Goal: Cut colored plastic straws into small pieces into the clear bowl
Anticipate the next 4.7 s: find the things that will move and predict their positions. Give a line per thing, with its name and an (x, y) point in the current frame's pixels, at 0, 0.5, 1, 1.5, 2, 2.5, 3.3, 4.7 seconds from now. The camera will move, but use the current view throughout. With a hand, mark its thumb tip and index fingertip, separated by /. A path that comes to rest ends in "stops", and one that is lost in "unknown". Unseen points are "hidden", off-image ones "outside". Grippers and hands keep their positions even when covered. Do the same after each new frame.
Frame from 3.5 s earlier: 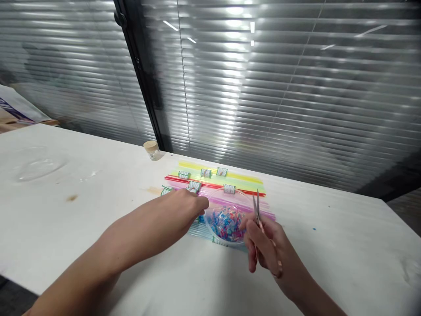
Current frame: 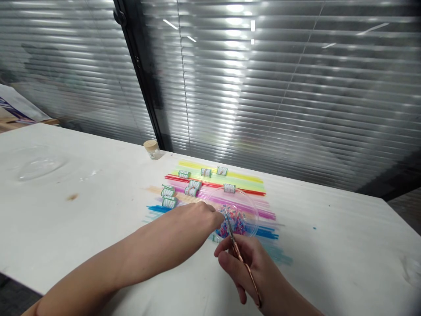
rose-gold scissors: (236, 246) (247, 233) (259, 227) (242, 240) (243, 238) (241, 244) (237, 248) (306, 218)
short translucent straw stubs: (225, 219) (228, 230) (229, 227) (228, 217) (227, 207) (227, 207) (228, 209) hidden
left hand: (205, 228)/(208, 240) (214, 233)/(219, 247) (211, 224)/(205, 239) (214, 216)/(203, 230) (216, 217)/(207, 230) (216, 218)/(208, 230) (217, 220)/(210, 232) (215, 205)/(208, 195)
right hand: (216, 249)/(220, 264) (227, 227)/(229, 245) (236, 221)/(241, 237) (220, 248)/(234, 259) (219, 240)/(232, 259) (218, 251)/(227, 261) (217, 254)/(222, 265) (281, 208)/(274, 221)

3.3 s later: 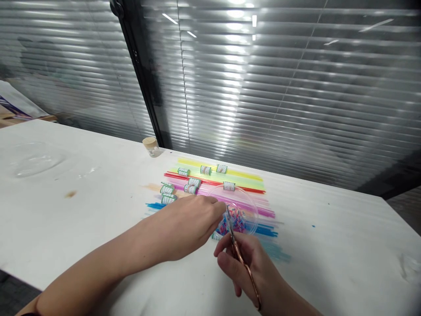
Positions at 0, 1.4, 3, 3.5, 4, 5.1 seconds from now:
rose-gold scissors: (236, 246) (306, 217) hidden hidden hidden (286, 214)
clear bowl of colorful straw pieces: (234, 215) (233, 216) hidden outside outside hidden
empty clear plastic bowl: (36, 161) (36, 161) (36, 161) (36, 161) (122, 186) (265, 303)
left hand: (215, 218)/(208, 230) (214, 203)/(207, 193) unknown
right hand: (216, 252)/(220, 263) (281, 207)/(273, 219) unknown

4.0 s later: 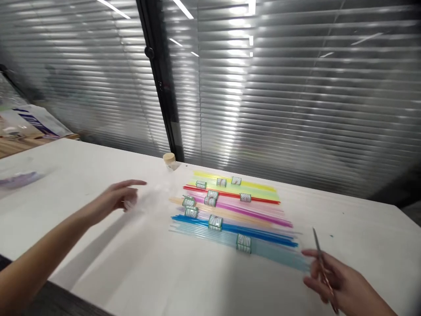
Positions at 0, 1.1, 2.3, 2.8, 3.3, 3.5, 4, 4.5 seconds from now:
rose-gold scissors: hidden (306, 224) (311, 232) (310, 234) (305, 237) (307, 234) (336, 225) (317, 234)
empty clear plastic bowl: (150, 198) (304, 307) stops
left hand: (139, 190)/(145, 185) (255, 243)/(256, 232) (246, 232)/(248, 230) (247, 237)/(251, 237) (251, 239)/(253, 235) (248, 231)/(251, 220) (239, 224)/(249, 217) (244, 225)/(246, 224)

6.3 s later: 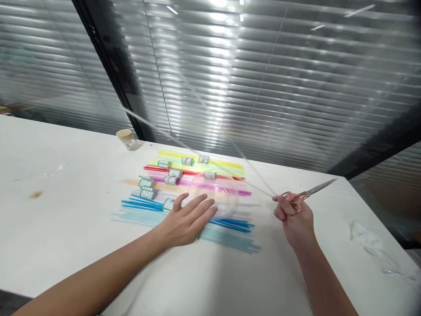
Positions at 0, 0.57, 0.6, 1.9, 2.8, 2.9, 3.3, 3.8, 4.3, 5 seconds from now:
rose-gold scissors: (305, 195) (267, 215) (267, 216) (252, 221) (280, 203) (280, 204) (273, 213) (263, 233) (281, 223) (244, 225)
empty clear plastic bowl: (214, 197) (217, 196) (217, 196) (217, 196) (217, 196) (203, 187) (222, 203) stops
bunch of long clear straws: (214, 151) (158, 203) (158, 203) (171, 205) (189, 166) (188, 165) (161, 194) (165, 210) (162, 210) (155, 209)
left hand: (202, 217)/(215, 212) (211, 216)/(216, 210) (209, 215)/(215, 210) (209, 212)/(209, 209) (217, 227)/(218, 204) (215, 222)/(218, 203) (221, 234)/(232, 230) (206, 216)/(209, 211) (200, 213)/(203, 209) (194, 206)/(199, 199)
right hand: (277, 194)/(286, 202) (243, 217)/(256, 226) (243, 218)/(255, 226) (239, 222)/(240, 226) (260, 204)/(261, 205) (260, 205)/(261, 205) (251, 212)/(253, 215) (244, 223)/(244, 224) (259, 223)/(254, 227) (237, 235)/(237, 250)

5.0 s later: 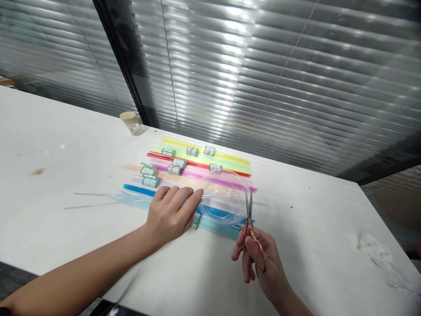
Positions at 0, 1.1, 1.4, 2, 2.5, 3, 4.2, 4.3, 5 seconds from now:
rose-gold scissors: (249, 225) (241, 226) (242, 225) (240, 228) (238, 226) (239, 226) (238, 228) (236, 232) (234, 230)
left hand: (197, 199)/(203, 193) (199, 204)/(206, 196) (198, 204)/(206, 198) (201, 205)/(207, 198) (201, 206)/(208, 198) (199, 204)/(208, 200) (202, 206)/(209, 199) (203, 206)/(209, 199) (206, 212)/(214, 204)
right hand: (242, 235)/(238, 248) (233, 233)/(237, 253) (235, 232)/(239, 253) (237, 237)/(238, 257) (231, 234)/(237, 254) (233, 235)/(240, 256) (233, 237)/(237, 258) (233, 239)/(237, 260) (230, 241)/(236, 260)

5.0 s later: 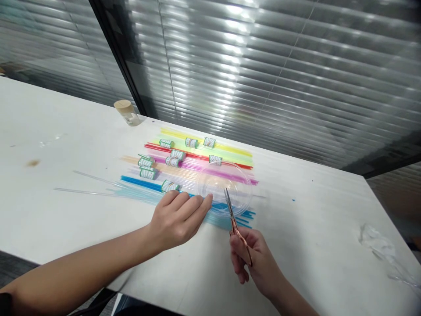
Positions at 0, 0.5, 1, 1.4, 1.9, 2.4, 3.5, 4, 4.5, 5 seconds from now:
rose-gold scissors: (234, 223) (234, 223) (234, 225) (234, 226) (234, 225) (231, 229) (230, 230) (231, 229) (231, 229) (248, 224)
bunch of long clear straws: (150, 194) (150, 193) (150, 195) (149, 194) (150, 193) (151, 195) (150, 199) (152, 199) (153, 200) (153, 204)
left hand: (204, 205)/(212, 197) (205, 204)/(211, 199) (205, 204)/(210, 199) (204, 204)/(211, 198) (203, 204)/(211, 199) (204, 204)/(212, 198) (209, 208)/(216, 200) (212, 211)/(218, 204) (214, 212)/(218, 206) (216, 224)/(220, 219)
right hand: (229, 235)/(234, 252) (227, 235)/(235, 254) (226, 235)/(235, 253) (224, 234)/(234, 252) (225, 233)/(235, 253) (228, 240)/(233, 259) (227, 241)/(229, 258) (227, 242)/(229, 259) (225, 243)/(230, 257) (232, 230)/(237, 248)

